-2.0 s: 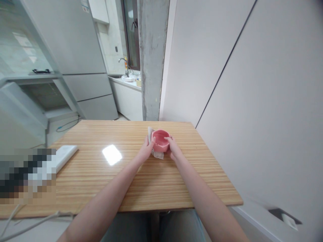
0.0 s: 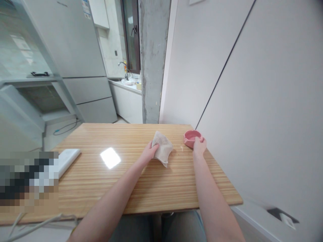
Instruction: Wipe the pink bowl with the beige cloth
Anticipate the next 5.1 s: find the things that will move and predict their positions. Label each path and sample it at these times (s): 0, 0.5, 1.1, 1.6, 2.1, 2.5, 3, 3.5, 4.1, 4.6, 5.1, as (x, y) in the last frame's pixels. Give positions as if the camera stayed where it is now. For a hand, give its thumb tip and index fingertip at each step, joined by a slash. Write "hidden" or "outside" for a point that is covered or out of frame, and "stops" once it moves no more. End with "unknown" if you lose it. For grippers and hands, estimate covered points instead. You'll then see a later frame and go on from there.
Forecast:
beige cloth: (162, 148) (163, 148) (161, 140) (161, 145) (161, 146) (154, 146) (153, 146) (153, 147) (154, 147) (155, 145) (158, 143)
left hand: (159, 145)/(160, 142) (160, 145)/(161, 141) (154, 137)/(155, 135) (163, 143)/(161, 140) (153, 138)/(153, 138) (134, 143)/(134, 141) (134, 144)/(130, 142) (133, 144)/(132, 145) (135, 145)/(131, 138) (146, 142)/(149, 134) (167, 152)/(168, 147)
right hand: (197, 138)/(200, 137) (201, 140)/(200, 137) (173, 134)/(170, 133) (165, 138)/(161, 141) (168, 141)/(167, 139) (171, 145)/(172, 138) (171, 146)/(172, 145) (173, 145)/(172, 145) (174, 147)/(174, 142) (167, 150)/(164, 146) (169, 147)/(166, 144)

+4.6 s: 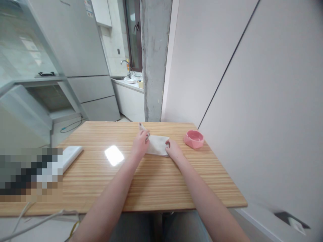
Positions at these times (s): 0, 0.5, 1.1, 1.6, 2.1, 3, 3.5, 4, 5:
pink bowl: (194, 139) (194, 139) (194, 139) (194, 139) (194, 139) (194, 138) (170, 134) (125, 129) (99, 137)
beige cloth: (155, 144) (158, 142) (173, 156) (202, 164) (206, 163) stops
left hand: (147, 140)/(150, 132) (167, 151)/(169, 146) (152, 143)/(152, 140) (156, 148)/(156, 150) (156, 152)/(160, 150) (159, 150)/(159, 152) (159, 148)/(161, 136) (130, 137)/(126, 136) (121, 136)/(115, 127)
right hand: (168, 148)/(165, 145) (170, 145)/(167, 143) (180, 157)/(176, 151) (204, 153)/(206, 149) (156, 150)/(150, 145) (187, 138)/(190, 137) (166, 141)/(166, 140) (160, 143)/(158, 140) (193, 163)/(190, 156)

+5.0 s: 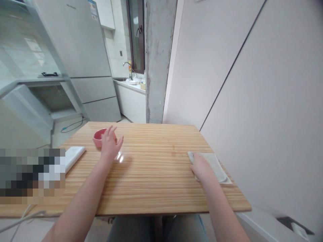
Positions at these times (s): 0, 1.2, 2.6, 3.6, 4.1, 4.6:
pink bowl: (102, 138) (102, 138) (104, 137) (160, 145) (161, 148) (159, 148)
beige cloth: (212, 167) (96, 164) (96, 164) (96, 164) (96, 164) (100, 162)
left hand: (124, 138)/(118, 129) (148, 150)/(150, 145) (117, 135)/(113, 131) (163, 153)/(162, 154) (158, 152)/(160, 144) (93, 164)/(87, 165)
right hand: (196, 165)/(193, 158) (164, 146)/(159, 136) (164, 147)/(161, 141) (165, 140)/(164, 137) stops

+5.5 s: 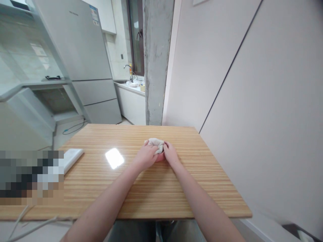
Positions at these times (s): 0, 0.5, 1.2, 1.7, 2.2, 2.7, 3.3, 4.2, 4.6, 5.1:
pink bowl: (158, 151) (163, 146) (162, 144) (164, 144) (162, 147) (161, 142) (163, 145) (161, 145) stops
beige cloth: (156, 145) (158, 145) (155, 143) (157, 141) (156, 143) (153, 138) (157, 141) (153, 142) stops
right hand: (163, 144)/(160, 142) (164, 141)/(163, 139) (163, 141)/(165, 136) (164, 142)/(166, 139) (163, 142)/(163, 140) (161, 142)/(168, 136) (167, 139)/(168, 138) (163, 140)/(163, 138) stops

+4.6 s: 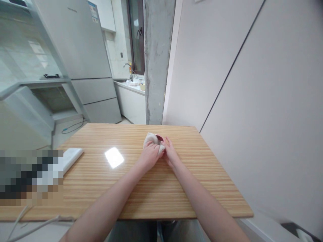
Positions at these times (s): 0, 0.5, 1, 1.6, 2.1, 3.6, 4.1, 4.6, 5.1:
pink bowl: (160, 145) (161, 144) (164, 146) (165, 146) (163, 147) (165, 144) (162, 149) (155, 151) (165, 144)
beige cloth: (153, 143) (155, 142) (158, 140) (159, 143) (155, 143) (159, 140) (159, 141) (141, 131) (160, 139)
left hand: (162, 153)/(160, 153) (163, 154)/(161, 153) (160, 149)/(163, 149) (160, 155)/(163, 155) (161, 154)/(163, 154) (157, 152)/(163, 146) (156, 150)/(160, 147) (141, 135)/(143, 132) (158, 152)/(164, 142)
right hand: (161, 142)/(164, 137) (162, 142)/(166, 136) (163, 141)/(167, 137) (165, 139)/(166, 137) (163, 140)/(164, 138) (165, 141)/(168, 137) (163, 141)/(162, 141) (159, 145)/(158, 142) (168, 140)/(168, 137)

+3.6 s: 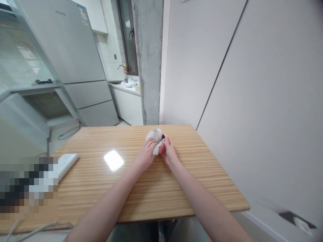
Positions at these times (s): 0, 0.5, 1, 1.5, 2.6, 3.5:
pink bowl: (161, 144) (159, 149) (151, 151) (162, 144) (160, 143) (159, 146)
beige cloth: (155, 140) (155, 141) (137, 132) (156, 139) (153, 140) (152, 139)
left hand: (154, 152)/(159, 146) (152, 150)/(157, 147) (136, 136)/(138, 133) (155, 152)/(160, 142) (155, 151)/(158, 149) (152, 146)/(154, 139)
right hand: (161, 141)/(164, 137) (160, 140)/(158, 141) (155, 146)/(155, 143) (164, 140)/(164, 136) (164, 136)/(161, 135) (163, 137)/(159, 137)

